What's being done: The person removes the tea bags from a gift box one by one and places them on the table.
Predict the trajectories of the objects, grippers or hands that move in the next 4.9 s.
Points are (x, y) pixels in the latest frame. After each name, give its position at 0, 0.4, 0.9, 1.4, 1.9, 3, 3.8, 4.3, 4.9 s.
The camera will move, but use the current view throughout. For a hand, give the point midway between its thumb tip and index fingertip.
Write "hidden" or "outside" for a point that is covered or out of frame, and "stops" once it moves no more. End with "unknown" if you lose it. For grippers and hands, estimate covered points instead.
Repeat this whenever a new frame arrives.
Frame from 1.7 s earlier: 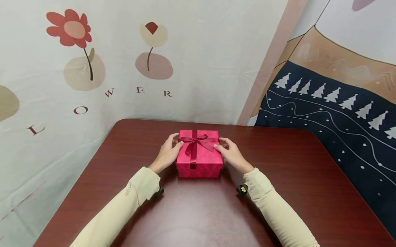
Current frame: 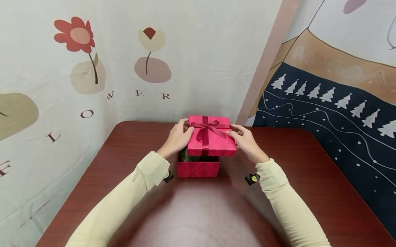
pink gift box lid with ribbon bow: (211, 134) (223, 135) (236, 136) (247, 143) (254, 149) (250, 160) (249, 161) stops
left hand: (186, 122) (197, 122) (211, 126) (223, 135) (236, 146) (237, 159) (235, 158) (241, 157) (232, 145)
right hand: (224, 128) (236, 128) (248, 131) (258, 136) (265, 142) (262, 154) (261, 154) (259, 147) (246, 137)

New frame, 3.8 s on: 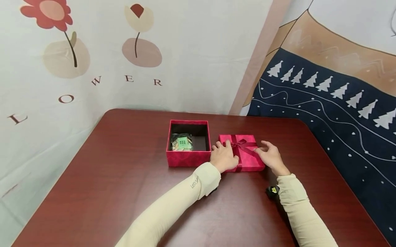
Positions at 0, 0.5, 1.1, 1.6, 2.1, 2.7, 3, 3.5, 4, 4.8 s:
left hand: (227, 149) (233, 148) (224, 136) (196, 124) (166, 120) (164, 129) stops
right hand: (253, 145) (252, 138) (239, 128) (221, 124) (206, 126) (191, 125) (182, 127) (178, 134) stops

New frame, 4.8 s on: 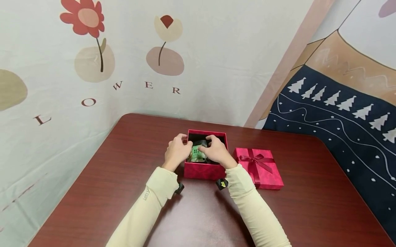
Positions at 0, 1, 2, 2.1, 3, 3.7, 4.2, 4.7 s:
tea bag with light green label: (198, 153) (197, 153) (208, 147) (210, 148) (203, 186) (199, 211) (198, 214) (196, 215)
right hand: (197, 143) (194, 146) (208, 137) (209, 138) (202, 176) (198, 201) (198, 205) (198, 204)

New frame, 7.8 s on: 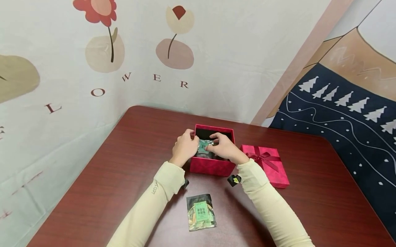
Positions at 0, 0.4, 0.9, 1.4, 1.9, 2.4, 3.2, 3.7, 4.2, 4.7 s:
floral tea bag with teal label: (204, 148) (204, 147) (204, 147) (204, 145) (204, 145) (204, 143) (207, 144) (215, 142) (231, 155) (239, 177)
right hand: (202, 143) (202, 143) (202, 142) (201, 142) (201, 143) (202, 142) (206, 141) (218, 140) (234, 152) (243, 176)

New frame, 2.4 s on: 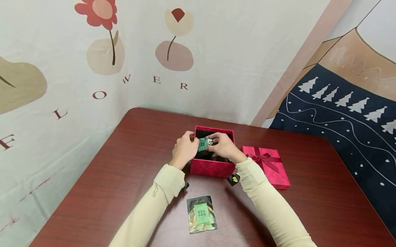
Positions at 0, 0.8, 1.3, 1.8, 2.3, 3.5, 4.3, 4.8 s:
floral tea bag with teal label: (204, 145) (207, 146) (215, 144) (231, 156) (239, 178) (235, 216) (234, 219) (234, 219)
right hand: (202, 144) (206, 142) (218, 141) (234, 154) (243, 177) (239, 214) (245, 205) (246, 178)

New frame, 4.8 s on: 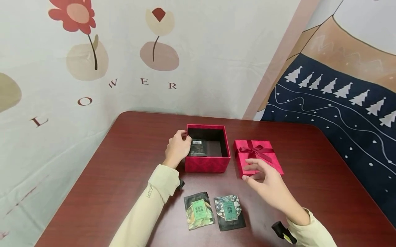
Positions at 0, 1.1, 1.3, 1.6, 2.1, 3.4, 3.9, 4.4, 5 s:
right hand: (238, 170) (210, 139) (205, 137) (199, 137) (196, 139) (195, 141) (195, 141) (196, 140) (201, 136)

